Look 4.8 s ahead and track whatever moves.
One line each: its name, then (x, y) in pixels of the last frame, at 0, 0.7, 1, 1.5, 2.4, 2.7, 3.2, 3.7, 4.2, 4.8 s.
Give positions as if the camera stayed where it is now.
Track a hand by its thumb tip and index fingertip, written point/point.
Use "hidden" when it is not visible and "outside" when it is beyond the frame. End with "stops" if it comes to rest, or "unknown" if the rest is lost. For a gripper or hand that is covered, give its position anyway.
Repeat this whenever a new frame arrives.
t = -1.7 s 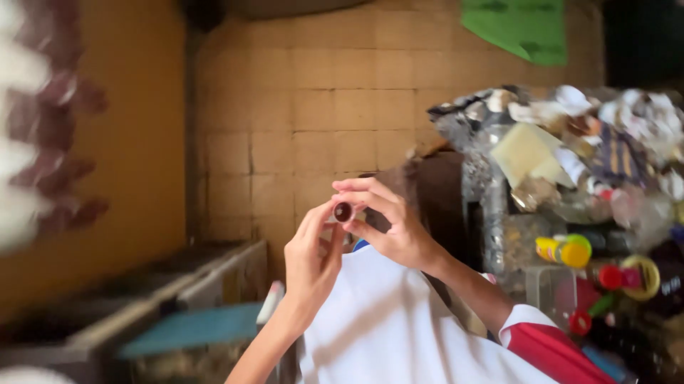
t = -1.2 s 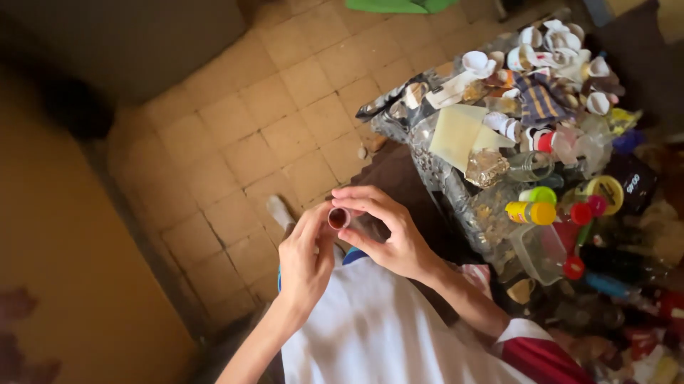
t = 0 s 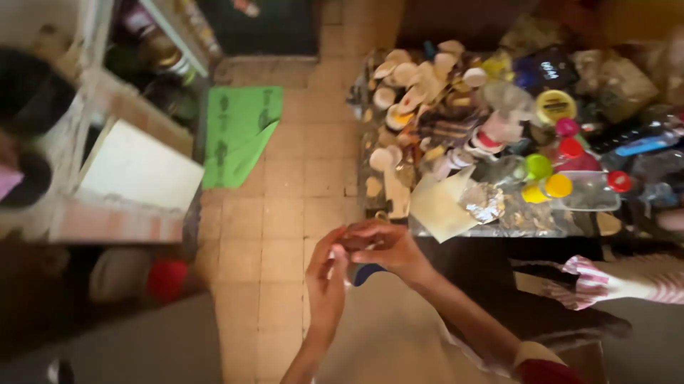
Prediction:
small plastic cup with dark residue: (341, 253) (270, 70) (266, 22) outside outside hidden hidden hidden hidden hidden
purple plaid cloth: (449, 126) (449, 126) (449, 126) (427, 11) outside outside outside outside outside outside
left hand: (339, 247)/(344, 231) (265, 78)/(275, 80) (245, 19)/(260, 21) outside outside outside outside outside outside outside
right hand: (360, 257)/(357, 237) (287, 94)/(294, 44) (325, 45)/(348, 15) (418, 26)/(442, 15) outside outside outside outside outside outside

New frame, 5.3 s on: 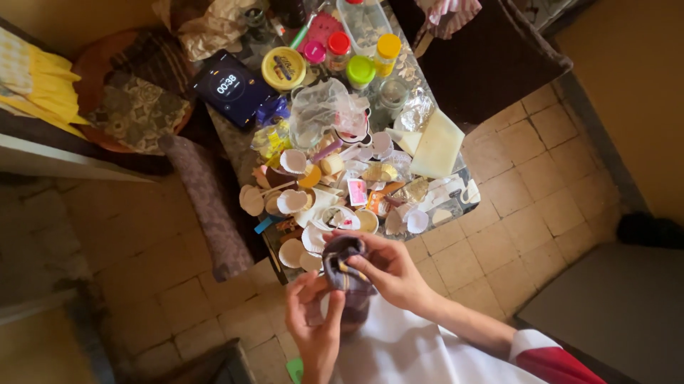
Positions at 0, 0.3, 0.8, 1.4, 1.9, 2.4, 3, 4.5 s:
purple plaid cloth: (347, 275) (347, 272) (346, 279) (358, 268) (340, 278) (364, 276) (353, 276) (387, 265)
left hand: (339, 293)/(314, 273) (348, 280)/(317, 259) (350, 282)/(345, 276) (352, 284)/(337, 259) (329, 288)/(322, 282) (356, 293)/(344, 271) (345, 274)/(325, 247) (384, 259)/(379, 245)
right hand: (350, 261)/(334, 235) (358, 271)/(344, 248) (355, 274)/(352, 261) (363, 252)/(358, 253) (359, 278)/(351, 250) (371, 259)/(363, 247) (363, 273)/(350, 222) (409, 258)/(394, 221)

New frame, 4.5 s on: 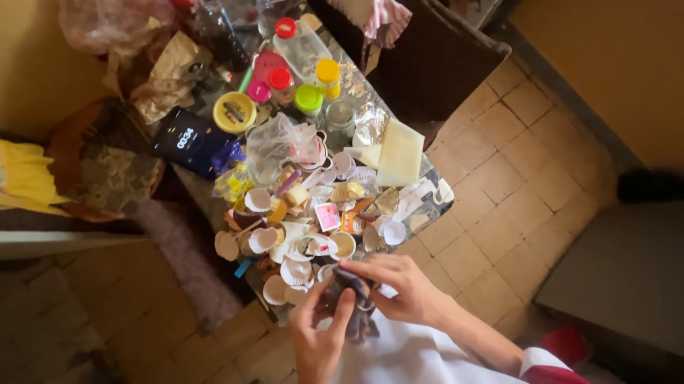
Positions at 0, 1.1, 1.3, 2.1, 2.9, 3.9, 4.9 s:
purple plaid cloth: (351, 301) (326, 273) (328, 279) (311, 276) (311, 285) (331, 290) (324, 281)
left hand: (349, 294)/(344, 279) (312, 267)/(303, 251) (309, 269)/(305, 256) (301, 285)/(285, 268) (296, 286)/(296, 279) (318, 295)/(305, 269) (306, 272)/(309, 260)
right hand: (370, 289)/(342, 259) (326, 266)/(300, 232) (321, 267)/(317, 241) (320, 261)/(305, 250) (311, 279)/(286, 254) (322, 276)/(297, 257) (334, 254)/(310, 252)

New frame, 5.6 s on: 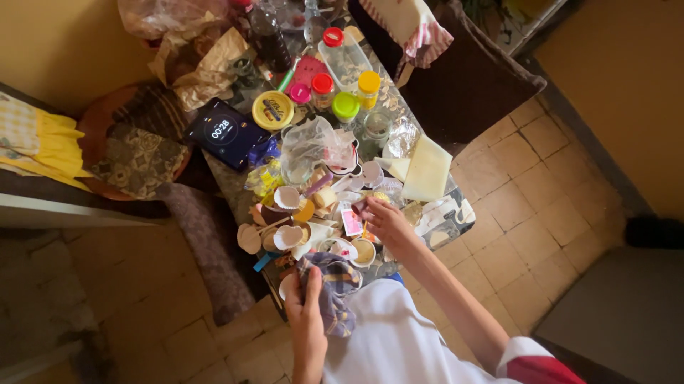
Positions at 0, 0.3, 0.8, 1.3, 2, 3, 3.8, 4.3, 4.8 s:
purple plaid cloth: (332, 290) (319, 293) (339, 261) (360, 194) (360, 194) hidden hidden hidden hidden
left hand: (311, 271)/(313, 261) (293, 279)/(297, 265) (332, 279)/(307, 232) (419, 291)/(405, 250) (531, 191)/(519, 161) outside outside outside outside
right hand: (373, 200)/(366, 199) (358, 217)/(366, 201) (356, 254)/(341, 244) (442, 261)/(428, 261) (569, 211)/(563, 189) outside outside outside outside

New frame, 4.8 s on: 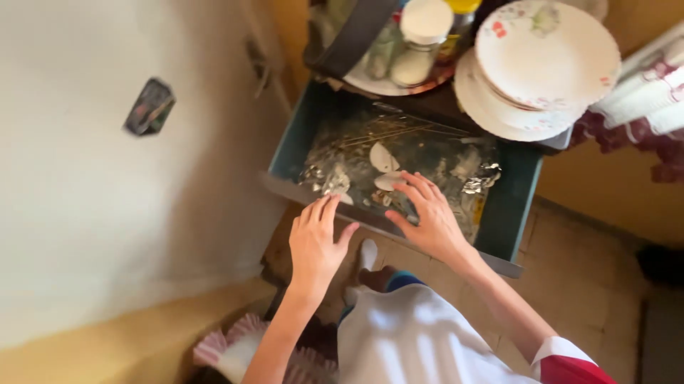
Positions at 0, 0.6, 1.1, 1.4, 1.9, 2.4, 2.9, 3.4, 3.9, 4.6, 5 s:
folded white paper cupcake liner with red stains: (389, 181) (389, 181) (355, 246) (363, 240) (388, 230) (475, 261) (586, 337) (628, 354) (487, 268) outside outside
left hand: (355, 223)/(337, 195) (336, 245)/(324, 226) (356, 261)/(352, 245) (355, 252)/(354, 239) (374, 235)/(376, 235) (421, 259)/(420, 252) (489, 321)/(490, 314) (534, 363)/(535, 353) (477, 305)/(473, 295) outside outside
right hand: (389, 215)/(394, 183) (375, 237)/(378, 211) (386, 247)/(388, 225) (396, 236)/(402, 218) (422, 246)/(431, 230) (465, 285)/(458, 278) (531, 366)/(525, 335) (576, 381)/(569, 343) (504, 305)/(482, 280) outside outside

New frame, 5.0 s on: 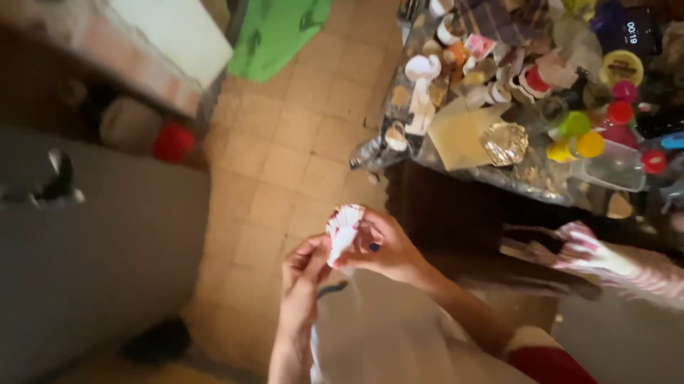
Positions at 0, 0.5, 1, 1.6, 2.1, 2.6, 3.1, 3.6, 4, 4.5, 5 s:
purple plaid cloth: (494, 18) (494, 18) (494, 18) (494, 18) outside outside outside outside outside outside outside
folded white paper cupcake liner with red stains: (343, 231) (355, 67) outside outside outside outside outside outside outside outside outside
left hand: (326, 244)/(336, 241) (339, 82)/(350, 90) outside outside outside outside outside outside outside outside outside
right hand: (336, 266)/(332, 225) (350, 78)/(349, 58) outside outside outside outside outside outside outside outside outside

